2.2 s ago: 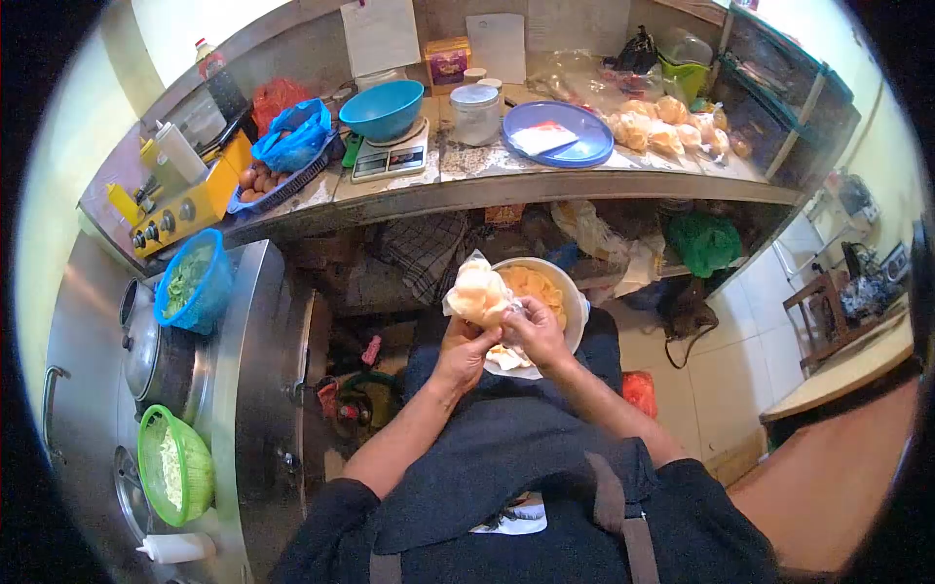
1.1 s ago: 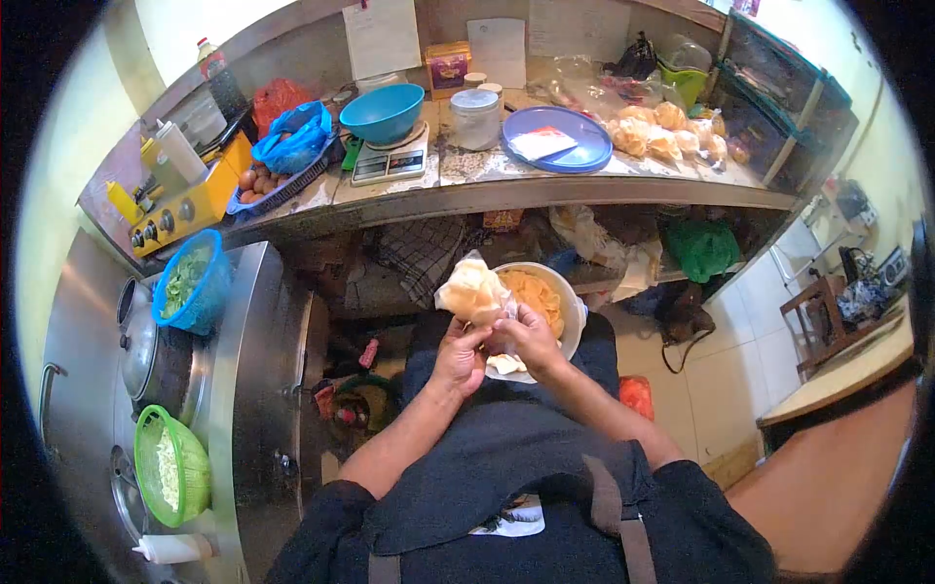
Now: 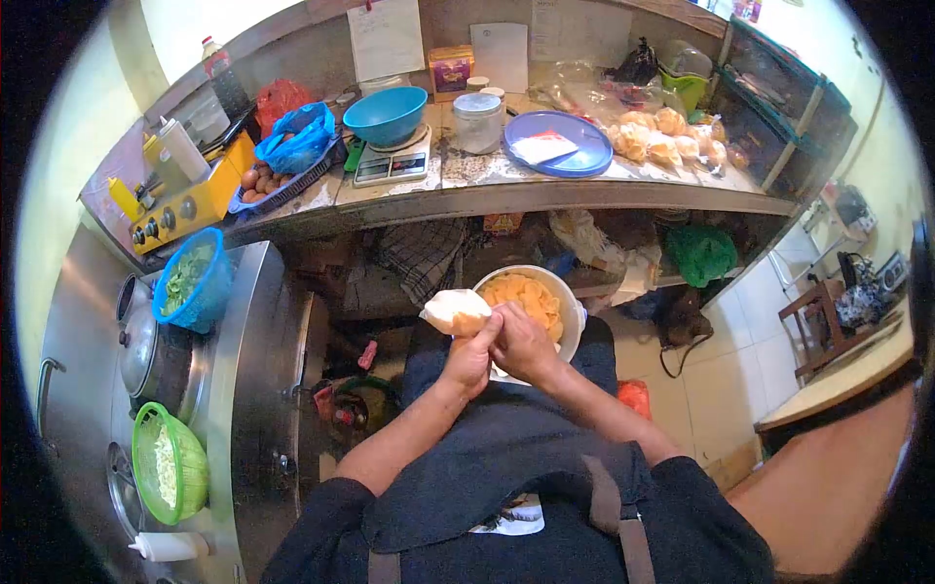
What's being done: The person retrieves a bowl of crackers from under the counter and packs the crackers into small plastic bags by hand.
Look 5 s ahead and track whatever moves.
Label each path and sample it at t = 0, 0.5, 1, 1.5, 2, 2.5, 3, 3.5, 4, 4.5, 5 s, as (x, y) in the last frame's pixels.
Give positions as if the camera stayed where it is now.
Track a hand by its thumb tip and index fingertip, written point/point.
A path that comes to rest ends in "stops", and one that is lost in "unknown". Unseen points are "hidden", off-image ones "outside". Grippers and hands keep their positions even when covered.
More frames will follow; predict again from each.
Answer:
clear bag filled with crackers: (457, 311) (448, 293) (439, 290) (426, 272) (440, 291) (434, 314) (443, 302) (456, 296) (528, 312) (514, 347) (518, 361)
left hand: (492, 313)/(498, 313) (485, 299)/(505, 301) (480, 307)/(496, 315) (466, 288)/(476, 292) (472, 305)/(489, 313) (471, 305)/(482, 283) (482, 324)/(511, 313) (484, 320)/(501, 318) (498, 360)/(499, 361) (506, 326)/(503, 333) (505, 337)/(503, 326)
right hand: (488, 336)/(491, 317) (497, 324)/(493, 320) (502, 327)/(496, 327) (531, 325)/(522, 327) outside (481, 332)/(482, 290) (493, 330)/(481, 319) (503, 349)/(495, 336) (516, 367)/(509, 358) (511, 338)/(517, 326) (515, 342)/(519, 331)

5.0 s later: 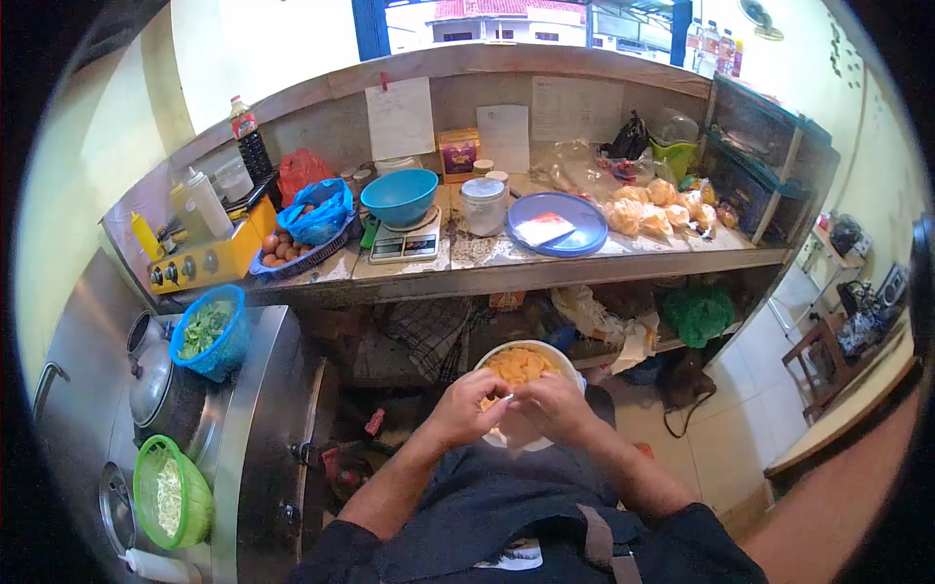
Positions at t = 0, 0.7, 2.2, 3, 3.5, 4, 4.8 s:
clear bag filled with crackers: (519, 425) (514, 450) (519, 443) (510, 436) (515, 450) (509, 447) (636, 176)
left hand: (508, 404)/(505, 395) (508, 415)/(506, 404) (513, 416)/(509, 408) (504, 411)/(500, 404) (507, 424)/(506, 414) (489, 403)/(487, 393) (439, 411)/(425, 379)
right hand: (517, 408)/(520, 399) (517, 407)/(518, 415) (522, 416)/(516, 415) (514, 415)/(511, 405) (514, 412)/(506, 420) (506, 422)/(503, 416) (618, 233)/(631, 214)

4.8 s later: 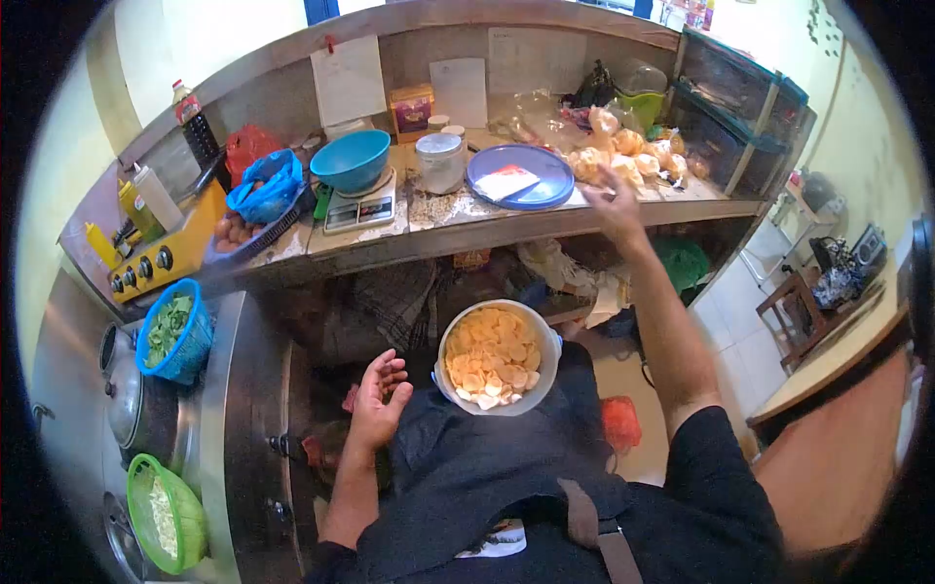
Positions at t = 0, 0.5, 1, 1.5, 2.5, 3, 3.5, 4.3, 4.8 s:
small clear plastic bag: hidden hidden hidden hidden (570, 251) (520, 354) (516, 347) (497, 412) (473, 386)
left hand: (411, 387)/(393, 353) (364, 509)/(410, 444) (484, 516)/(563, 374) (474, 232)/(473, 205) (492, 193)/(490, 183) (528, 387)/(519, 374) (498, 397)/(498, 379) (490, 413)/(486, 409) (461, 393)/(469, 389)
right hand: (588, 183)/(601, 163) (502, 205)/(509, 191) (502, 195)/(498, 184) (508, 198)/(510, 191) (625, 254)/(628, 254) (525, 363)/(539, 341) (505, 375)/(507, 355) (488, 401)/(492, 382) (498, 399)/(493, 384)

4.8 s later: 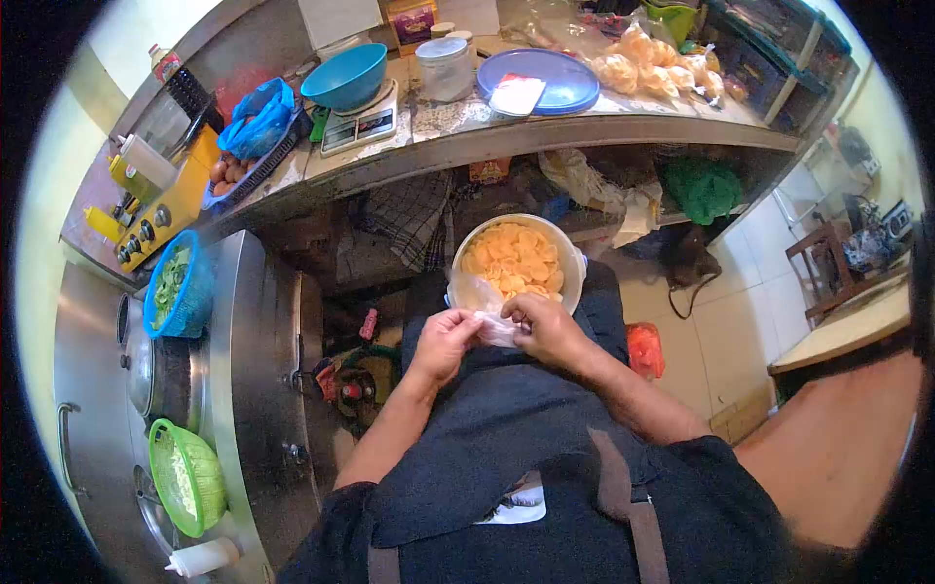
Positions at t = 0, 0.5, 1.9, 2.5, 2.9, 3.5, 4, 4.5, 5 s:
small clear plastic bag: (486, 312) (497, 329) (467, 303) (493, 282) (493, 280) (487, 294) (493, 311) (460, 295) (472, 290)
handful of orange crackers: hidden hidden (512, 293) (520, 270) (513, 273) (493, 291) (491, 302) (458, 285) (469, 284)
left hand: (473, 321)/(482, 315) (480, 326)/(484, 320) (433, 301)/(455, 288) (472, 284)/(481, 268) (481, 287)/(484, 264) (491, 298)/(486, 274) (489, 304)/(482, 294) (445, 287)/(446, 280) (452, 289)/(457, 276)
right hand: (514, 327)/(509, 310) (503, 258)/(501, 243) (513, 324)/(507, 310) (531, 266)/(528, 268) (522, 271)/(523, 272) (508, 306)/(504, 286) (523, 290)/(522, 271) (515, 325)/(511, 303) (518, 326)/(511, 309)

